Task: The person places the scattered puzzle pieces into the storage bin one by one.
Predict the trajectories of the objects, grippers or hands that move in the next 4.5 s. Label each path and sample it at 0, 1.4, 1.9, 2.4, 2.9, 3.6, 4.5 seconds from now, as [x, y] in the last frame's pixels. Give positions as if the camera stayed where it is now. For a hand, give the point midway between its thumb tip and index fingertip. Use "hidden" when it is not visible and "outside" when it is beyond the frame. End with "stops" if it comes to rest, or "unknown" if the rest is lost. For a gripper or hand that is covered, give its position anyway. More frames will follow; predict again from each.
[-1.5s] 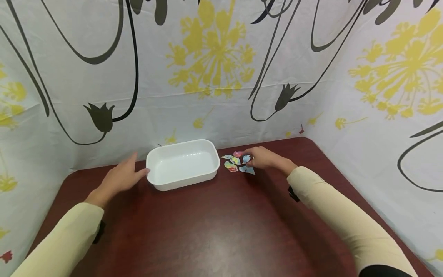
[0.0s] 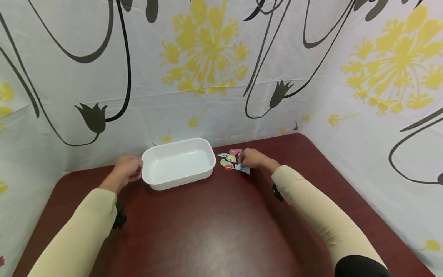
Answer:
light blue puzzle piece: [243, 168] [236, 153] [231, 153] [215, 151] [198, 153] [181, 158] [167, 165]
right hand: [245, 165] [242, 151] [235, 151] [222, 148] [203, 151] [186, 155] [173, 161]

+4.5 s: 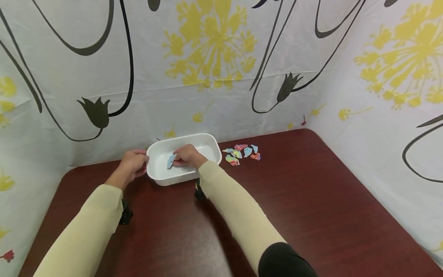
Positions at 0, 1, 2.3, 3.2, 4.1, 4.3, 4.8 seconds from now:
right hand: [177, 157] [170, 157] [182, 147] [210, 147] [234, 153] [235, 154] [238, 157]

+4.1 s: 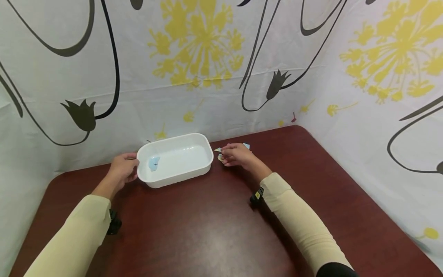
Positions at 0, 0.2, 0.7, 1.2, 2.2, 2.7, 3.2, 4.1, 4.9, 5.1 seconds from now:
green and red puzzle piece: [221, 158] [221, 158] [221, 158] [223, 159] [224, 160] [227, 152] [219, 139] [195, 142] [175, 156] [172, 160]
right hand: [225, 152] [226, 153] [230, 156] [229, 159] [231, 161] [234, 152] [225, 139] [202, 140] [182, 155] [179, 158]

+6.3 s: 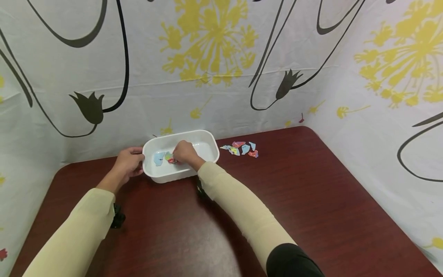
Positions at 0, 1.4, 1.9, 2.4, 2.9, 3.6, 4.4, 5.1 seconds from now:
right hand: [180, 156] [184, 156] [194, 145] [220, 138] [234, 144] [235, 151] [239, 149] [238, 140]

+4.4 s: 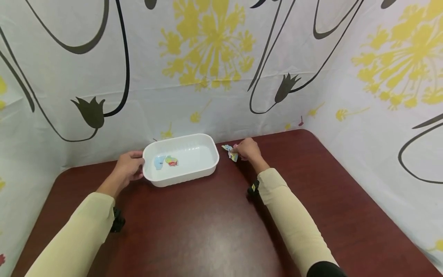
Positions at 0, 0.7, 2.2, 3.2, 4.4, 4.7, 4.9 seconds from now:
blue and yellow puzzle piece: [231, 153] [230, 145] [195, 146] [183, 158] stops
right hand: [239, 152] [237, 143] [202, 144] [190, 155] [190, 150] [196, 140] [205, 135]

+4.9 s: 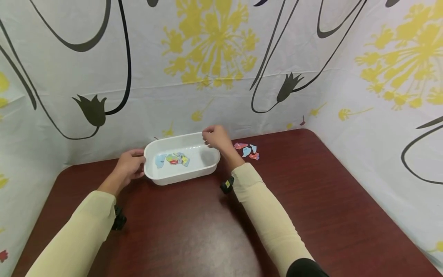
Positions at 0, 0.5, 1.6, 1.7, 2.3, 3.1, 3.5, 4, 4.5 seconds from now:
red and orange puzzle piece: [254, 156] [254, 156] [254, 156] [254, 156] [252, 157] [256, 152] [250, 140] [240, 134] [226, 133]
right hand: [207, 134] [232, 129] [254, 144] [255, 146] [258, 156] [262, 150] [259, 138] [250, 132] [234, 132]

